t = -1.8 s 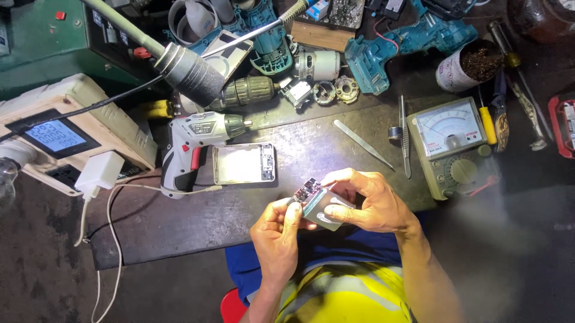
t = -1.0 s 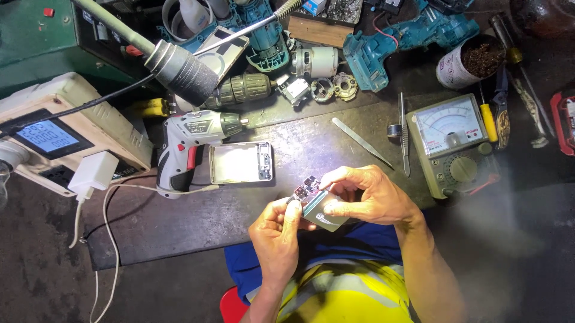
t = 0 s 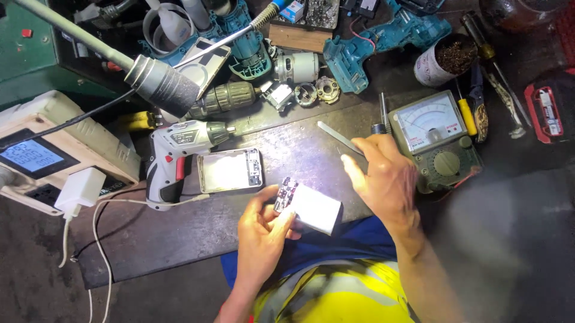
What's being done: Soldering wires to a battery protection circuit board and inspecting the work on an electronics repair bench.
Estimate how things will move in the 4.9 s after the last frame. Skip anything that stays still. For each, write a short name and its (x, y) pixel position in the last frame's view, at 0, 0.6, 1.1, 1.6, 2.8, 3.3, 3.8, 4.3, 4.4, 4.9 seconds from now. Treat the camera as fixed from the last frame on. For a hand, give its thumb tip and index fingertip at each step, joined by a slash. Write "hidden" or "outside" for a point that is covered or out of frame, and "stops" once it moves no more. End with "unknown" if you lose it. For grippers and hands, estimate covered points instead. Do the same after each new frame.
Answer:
silver pouch battery with circuit board: (310, 206) (308, 210) (298, 208) (301, 207) stops
pointed steel tweezers: (345, 142) (368, 196) (330, 232) (313, 226) stops
left hand: (292, 214)/(280, 191) (283, 201)/(285, 211) (279, 208)/(285, 199) (279, 207)/(280, 200) (280, 207)/(285, 199) stops
right hand: (345, 158)/(353, 144) (341, 181)/(357, 160) (308, 221)/(303, 205) (294, 222)/(299, 216) (292, 218)/(299, 217) stops

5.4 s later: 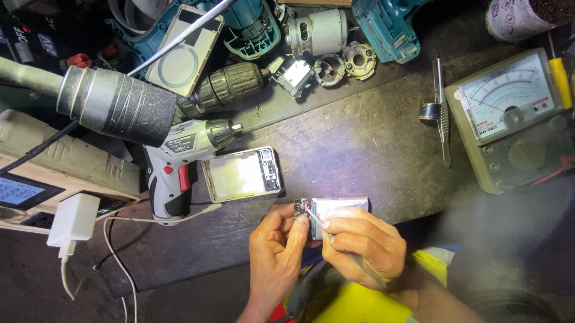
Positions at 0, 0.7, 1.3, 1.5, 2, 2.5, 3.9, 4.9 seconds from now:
silver pouch battery with circuit board: (332, 214) (332, 213) (331, 213) (332, 212) (331, 212) (332, 215) (322, 233) (315, 232)
pointed steel tweezers: (346, 249) (345, 248) (344, 248) (344, 249) (344, 248) (354, 249) (381, 188) (370, 141)
white charging cable: (105, 233) (105, 233) (105, 233) (105, 233) (105, 233) (105, 233) (105, 233) (113, 247)
left hand: (305, 219)/(309, 211) (305, 219)/(309, 211) (305, 219)/(308, 211) (305, 219)/(309, 212) (304, 219)/(307, 213) (304, 218)/(308, 210) (301, 261)/(285, 222) (221, 243)/(217, 233)
right hand: (322, 236)/(333, 241) (319, 236)/(331, 245) (318, 237)/(331, 246) (317, 238)/(331, 246) (319, 238)/(330, 246) (331, 238)/(344, 241) (369, 230)/(350, 168) (336, 244)/(337, 207)

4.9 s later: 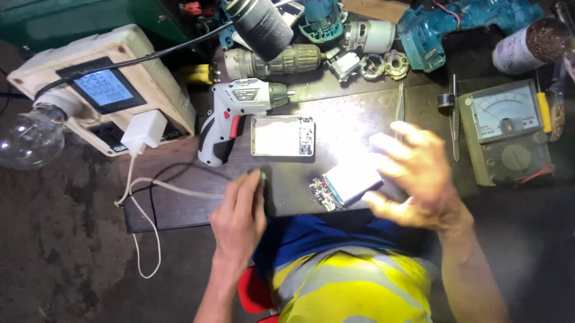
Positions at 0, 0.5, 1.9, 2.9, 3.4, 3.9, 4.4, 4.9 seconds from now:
silver pouch battery with circuit board: (347, 182) (337, 190) stops
white charging cable: (148, 181) (174, 204) (176, 204) (174, 206) (174, 205) (174, 204) (175, 207) (179, 221)
left hand: (259, 185)/(259, 174) (293, 204)/(294, 191) (301, 192)/(304, 185) (298, 195)/(299, 185) (298, 194)/(299, 184) (300, 191)/(302, 182) (300, 191)/(302, 183) (311, 215)/(294, 193)
right hand: (363, 195)/(371, 162) (337, 214)/(317, 172) (332, 213)/(318, 174) (326, 212)/(317, 175) (325, 211)/(317, 174) (325, 210)/(318, 174) (324, 212)/(317, 174) (338, 214)/(327, 171)

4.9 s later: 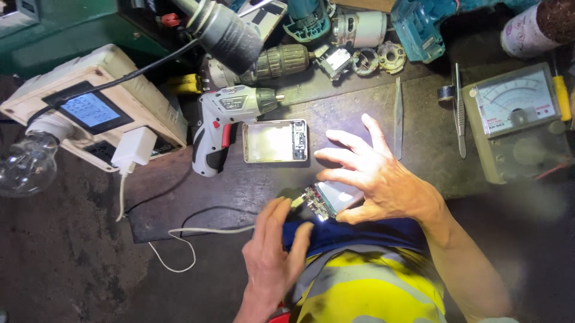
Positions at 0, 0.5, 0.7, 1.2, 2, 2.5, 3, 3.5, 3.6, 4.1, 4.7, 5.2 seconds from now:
silver pouch battery with circuit board: (336, 196) (330, 199) (322, 203) (313, 209) (319, 201) stops
left hand: (307, 223)/(287, 202) (318, 226)/(292, 191) (308, 229)/(281, 198) (301, 235)/(273, 204) (289, 262)/(259, 217) (73, 208)/(87, 204) (73, 195)/(79, 200) (77, 195)/(85, 195) (79, 196)/(88, 193) (72, 199)/(87, 192) outside unknown
right hand: (336, 220)/(322, 177) (332, 225)/(315, 182) (326, 230)/(309, 186) (318, 234)/(300, 191) (321, 227)/(302, 187) (316, 230)/(298, 188) stops

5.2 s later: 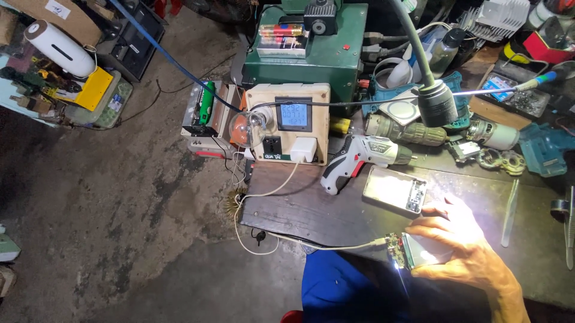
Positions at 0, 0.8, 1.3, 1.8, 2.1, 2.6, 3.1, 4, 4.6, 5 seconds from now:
right hand: (412, 277)/(408, 233) (410, 277)/(409, 232) (410, 276)/(406, 232) (410, 273)/(410, 231) (415, 273)/(412, 229) (430, 279)/(416, 239) (419, 282)/(414, 238) (410, 264)/(400, 252) (415, 264)/(400, 252) (416, 266)/(400, 254)

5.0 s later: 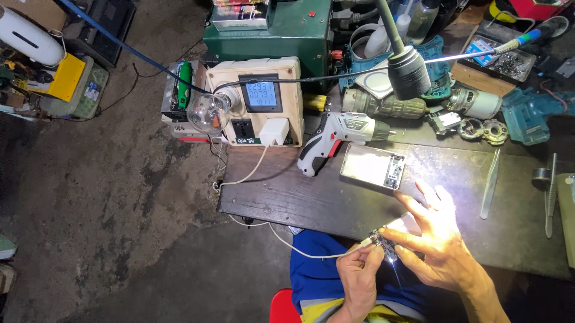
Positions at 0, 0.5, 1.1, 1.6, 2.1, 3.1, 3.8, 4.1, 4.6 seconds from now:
left hand: (379, 247)/(384, 257) (380, 247)/(384, 259) (376, 246)/(379, 251) (376, 246)/(379, 247) (377, 246)/(379, 245) (376, 245)/(379, 249) (377, 246)/(379, 247) (377, 246)/(379, 247) (378, 271)/(379, 271)
right hand: (399, 244)/(383, 233) (400, 245)/(383, 234) (399, 243)/(383, 225) (399, 244)/(380, 227) (418, 233)/(411, 215) (399, 238)/(399, 211) (398, 239)/(399, 211) (403, 246)/(403, 211) (431, 247)/(448, 224)

